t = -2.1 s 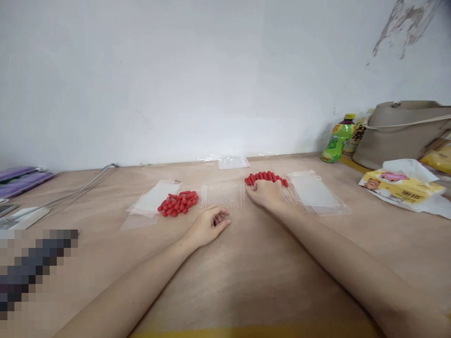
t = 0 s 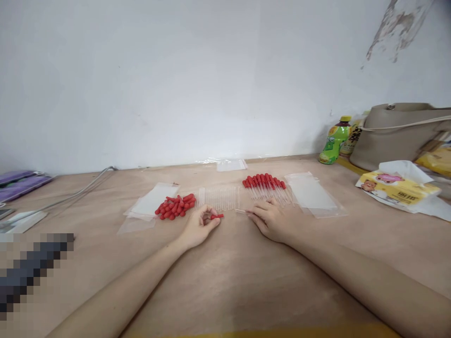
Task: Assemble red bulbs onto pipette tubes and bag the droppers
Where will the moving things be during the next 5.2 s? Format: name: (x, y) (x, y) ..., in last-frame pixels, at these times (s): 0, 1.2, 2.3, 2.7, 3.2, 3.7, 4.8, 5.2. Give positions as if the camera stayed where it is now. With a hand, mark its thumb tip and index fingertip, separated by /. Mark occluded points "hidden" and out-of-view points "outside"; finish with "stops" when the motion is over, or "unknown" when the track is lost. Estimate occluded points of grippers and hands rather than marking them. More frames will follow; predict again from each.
red rubber bulb: (218, 216) (224, 223) (226, 225) (227, 226) (226, 222) (229, 219) hidden hidden
clear pipette tube: (245, 212) (238, 222) (238, 224) (238, 226) (237, 221) (242, 218) hidden hidden
left hand: (221, 217)/(216, 215) (228, 226)/(230, 227) (230, 229)/(233, 225) (231, 230)/(234, 225) (230, 228)/(233, 216) (227, 227)/(229, 214) (225, 225)/(229, 220) (225, 225)/(228, 223)
right hand: (253, 214)/(246, 213) (245, 221)/(238, 224) (244, 225)/(239, 225) (241, 227)/(235, 227) (242, 224)/(236, 222) (247, 219)/(243, 218) (241, 193)/(245, 194) (240, 195)/(242, 194)

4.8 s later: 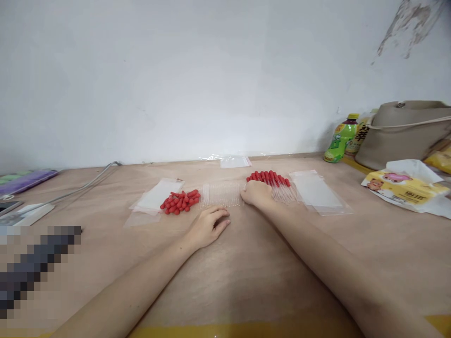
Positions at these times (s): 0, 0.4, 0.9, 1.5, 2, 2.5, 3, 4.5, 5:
red rubber bulb: hidden hidden hidden (175, 188) (217, 199) (225, 207) (226, 208) (232, 216) (233, 216)
left hand: (228, 221)/(232, 216) (229, 221)/(231, 218) (180, 185)/(182, 185) (180, 193)/(179, 192) (216, 198)/(220, 196) (227, 209)/(226, 203) (230, 211)/(233, 211) (232, 221)/(236, 214) (233, 220)/(237, 215)
right hand: (245, 190)/(248, 191) (244, 191)/(246, 191) (250, 210)/(243, 209) (249, 210)/(245, 211) (251, 208)/(247, 209) (248, 209)/(242, 206) (247, 213)/(239, 210) (249, 218)/(240, 217) (243, 218)/(239, 221)

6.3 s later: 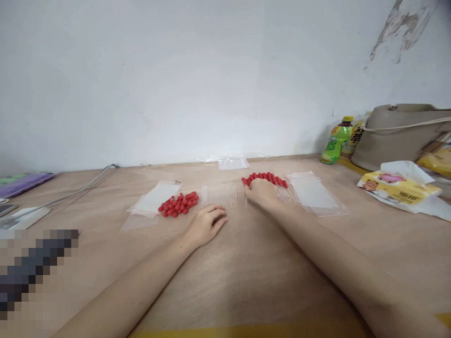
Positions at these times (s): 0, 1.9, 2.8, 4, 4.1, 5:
clear pipette tube: (248, 191) (238, 197) stops
left hand: (225, 219)/(228, 217) (189, 199)/(188, 202) (232, 226)/(228, 225) (234, 225)/(236, 221) (233, 223)/(235, 217) (234, 225)/(234, 222)
right hand: (248, 185)/(252, 189) (252, 215)/(245, 213) (252, 213)/(248, 213) (247, 217)/(241, 220) (247, 216)/(242, 216) (246, 218)/(249, 225)

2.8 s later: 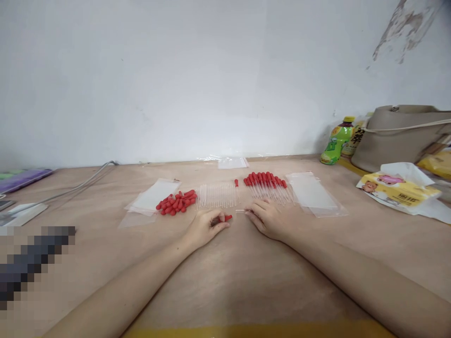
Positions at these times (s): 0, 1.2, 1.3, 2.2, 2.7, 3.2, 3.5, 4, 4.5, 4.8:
red rubber bulb: (227, 218) (227, 220) (227, 218) (223, 222) (223, 220) (223, 222) (222, 220) (224, 219) (243, 180) hidden
clear pipette tube: (245, 211) (239, 219) (240, 216) (239, 220) (238, 218) (239, 220) (239, 220) (240, 220) (249, 189) hidden
left hand: (229, 225)/(225, 225) (232, 224)/(234, 221) (231, 223)/(233, 216) (231, 225)/(232, 221) (230, 225)/(230, 219) (229, 225)/(230, 222) (229, 225)/(230, 221) (229, 224)/(231, 218) (229, 229)/(237, 221) (229, 233)/(238, 223)
right hand: (250, 212)/(247, 213) (245, 217)/(239, 220) (245, 216)/(240, 216) (244, 218)/(247, 225) (240, 216)/(242, 227) (243, 217)/(250, 226) (241, 215)/(245, 228) (241, 220)/(249, 230) (249, 189)/(253, 197) (244, 185)/(251, 191)

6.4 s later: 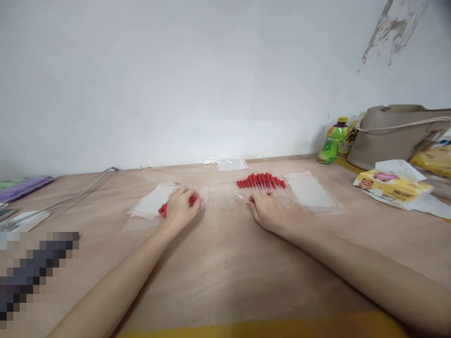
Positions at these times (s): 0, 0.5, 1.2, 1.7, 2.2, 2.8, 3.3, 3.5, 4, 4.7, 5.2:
red rubber bulb: hidden (174, 197) (227, 220) (227, 216) (226, 218) (227, 219) (229, 222) (229, 223) (229, 222) (228, 221) (247, 182)
clear pipette tube: (245, 199) (246, 202) (247, 208) (243, 214) (240, 218) (242, 217) (242, 221) (243, 222) (243, 222) (242, 222) hidden
left hand: (200, 197)/(199, 199) (183, 195)/(179, 199) (228, 224)/(231, 216) (228, 218)/(231, 216) (229, 220)/(232, 222) (232, 224)/(233, 217) (233, 226)/(235, 222) (233, 227)/(235, 223) (232, 224)/(234, 223) (231, 223)/(233, 221) (229, 225)/(233, 220)
right hand: (251, 200)/(252, 203) (256, 207)/(251, 205) (254, 211)/(247, 208) (249, 216)/(245, 217) (246, 220)/(240, 220) (247, 218)/(246, 219) (248, 219)/(248, 223) (245, 220)/(248, 225) (244, 220)/(245, 223) (244, 221)/(249, 223) (246, 184)/(251, 190)

